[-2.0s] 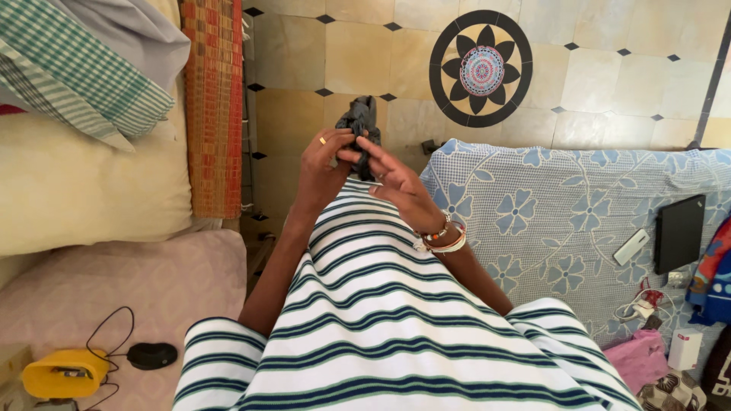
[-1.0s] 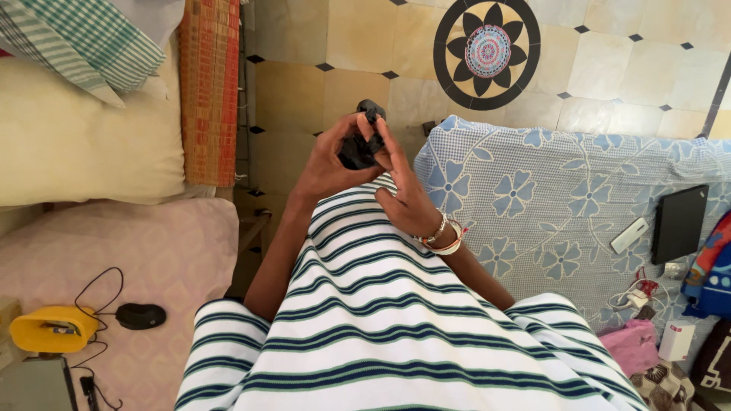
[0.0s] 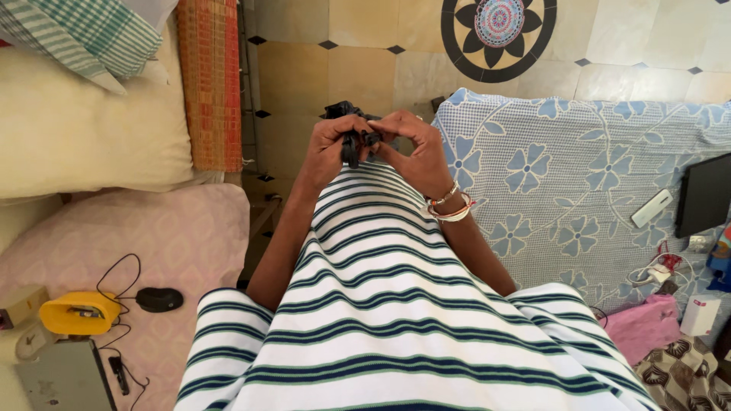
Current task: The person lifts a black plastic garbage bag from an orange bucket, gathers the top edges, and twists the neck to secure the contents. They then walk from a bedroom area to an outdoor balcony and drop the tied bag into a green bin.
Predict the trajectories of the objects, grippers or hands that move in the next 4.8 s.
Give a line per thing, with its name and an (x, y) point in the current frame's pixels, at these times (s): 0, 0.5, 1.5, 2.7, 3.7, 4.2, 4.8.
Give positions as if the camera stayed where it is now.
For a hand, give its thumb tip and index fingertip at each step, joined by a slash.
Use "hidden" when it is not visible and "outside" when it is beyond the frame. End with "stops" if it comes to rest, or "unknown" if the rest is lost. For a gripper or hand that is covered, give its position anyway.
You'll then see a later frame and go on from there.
black plastic garbage bag: (352, 129) (354, 128) (350, 129) (348, 107) (349, 104) (340, 99) (326, 91)
left hand: (359, 134)/(369, 141) (343, 125)/(360, 126) (341, 125)/(356, 128) (280, 108)/(311, 118) (274, 103)/(295, 92) (298, 105)/(310, 90) (281, 91)/(295, 77)
right hand: (371, 149)/(369, 122) (384, 143)/(391, 132) (388, 144)/(391, 130) (432, 115)/(406, 118) (447, 112)/(439, 126) (432, 112)/(418, 121) (405, 105)/(400, 107)

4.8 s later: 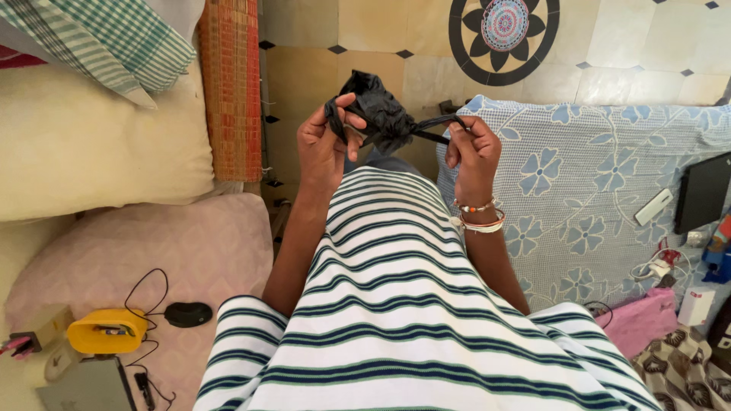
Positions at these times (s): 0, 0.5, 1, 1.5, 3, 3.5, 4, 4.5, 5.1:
black plastic garbage bag: (378, 112) (380, 82) (412, 20) outside outside outside outside outside outside
left hand: (337, 113)/(349, 100) (340, 87)/(352, 74) (370, 22)/(384, 9) outside outside outside outside outside outside
right hand: (455, 125)/(449, 126) (461, 101)/(457, 103) (490, 37)/(485, 39) outside outside outside outside outside outside

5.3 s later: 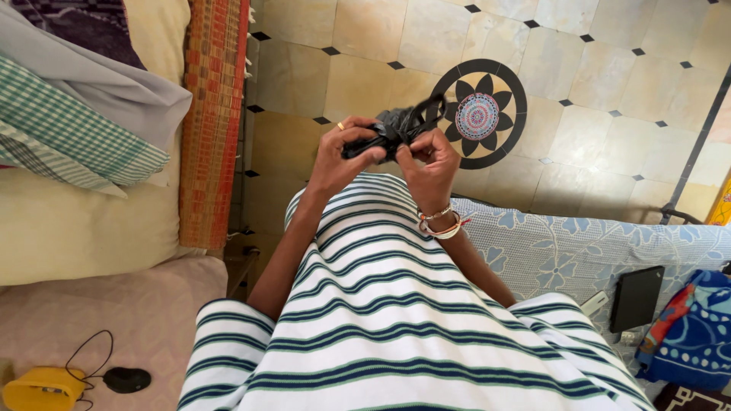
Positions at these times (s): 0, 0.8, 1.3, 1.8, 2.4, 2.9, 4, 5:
black plastic garbage bag: (395, 131) (391, 149) (381, 130) (379, 149) (373, 145) (373, 139) (388, 144) (359, 84)
left hand: (384, 155)/(375, 139) (374, 154)/(369, 143) (359, 131)/(364, 130) (350, 131)/(356, 121) (326, 123)/(330, 112) (308, 116)/(306, 95) (365, 166)/(385, 145) (339, 89)/(341, 79)
right hand: (401, 146)/(413, 150) (419, 139)/(417, 128) (438, 138)/(435, 125) (430, 150)/(426, 138) (439, 148)/(436, 132) (456, 139)/(456, 116) (425, 107)/(422, 97) (378, 96)/(382, 88)

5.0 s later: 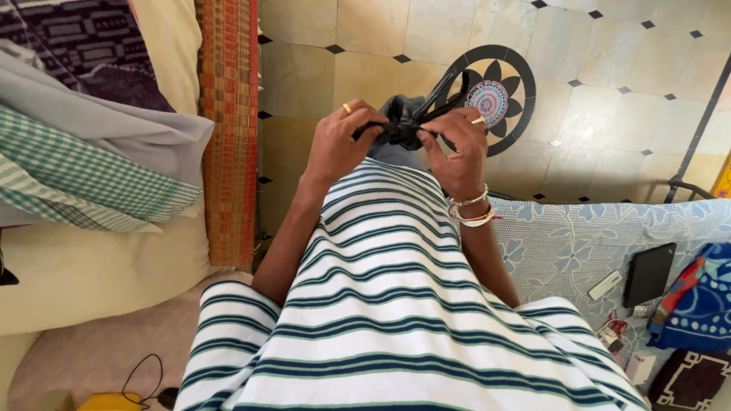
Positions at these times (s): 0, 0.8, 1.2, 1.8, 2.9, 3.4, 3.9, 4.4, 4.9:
black plastic garbage bag: (401, 123) (482, 55) (499, 43) (517, 6) (523, 17) (494, 24) outside outside outside
left hand: (380, 129)/(382, 120) (433, 61)/(440, 53) (458, 39)/(469, 23) (476, 1)/outside (493, 14)/(496, 8) (459, 42)/(465, 42) outside outside outside
right hand: (420, 133)/(426, 128) (533, 55)/(538, 25) (530, 47)/(531, 31) outside outside (501, 43)/(506, 18) (492, 4)/outside outside outside

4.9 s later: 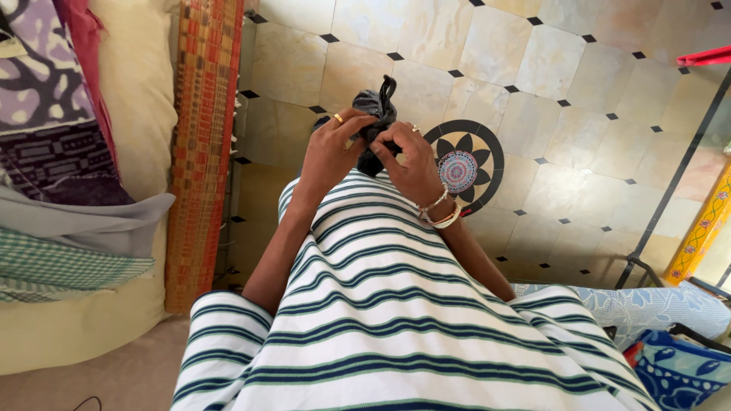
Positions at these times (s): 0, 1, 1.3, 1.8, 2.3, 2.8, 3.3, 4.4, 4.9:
black plastic garbage bag: (376, 123) (363, 128) (360, 118) (368, 110) (362, 114) (366, 114) (359, 110) (359, 124) (352, 128)
left hand: (364, 141)/(373, 119) (361, 143)/(363, 110) (339, 114)/(344, 107) (331, 99)/(334, 98) (316, 97)/(320, 97) (304, 94)/(313, 92) (284, 92)/(286, 86) (329, 117)/(300, 95) (317, 129)/(304, 111)
right hand: (374, 146)/(381, 144) (379, 123)/(379, 105) (387, 117)/(391, 105) (413, 113)/(426, 108) (408, 111)/(415, 93) (425, 103)/(428, 98) (438, 96)/(441, 106) (418, 105)/(427, 121) (409, 98)/(436, 134)

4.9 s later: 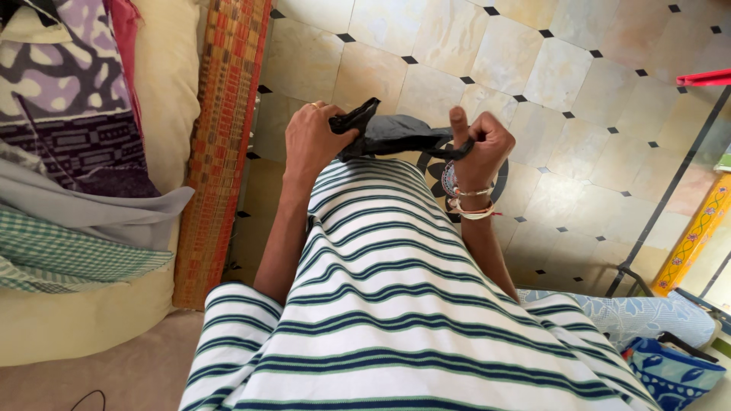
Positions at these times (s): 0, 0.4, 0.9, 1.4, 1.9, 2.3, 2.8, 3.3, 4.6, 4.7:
black plastic garbage bag: (392, 134) (382, 115) (383, 98) (386, 89) (390, 101) (420, 76) (432, 57) (458, 36) (442, 72) (435, 85)
left hand: (354, 133)/(342, 114) (330, 94)/(330, 85) (321, 90)/(318, 80) (362, 97)/(312, 42) (323, 77)/(309, 88) (375, 75)/(369, 85) (403, 17)/(384, 41) (412, 23)/(405, 22) (460, 93)/(464, 79) (450, 84)/(462, 76)
right hand: (455, 108)/(476, 144) (479, 111)/(447, 114) (463, 99)/(451, 66) (402, 122)/(410, 77) (440, 100)/(452, 65) (476, 77)/(460, 88) (474, 70)/(467, 83) (507, 56)/(515, 51) (478, 78)/(480, 63) (488, 70)/(492, 54)

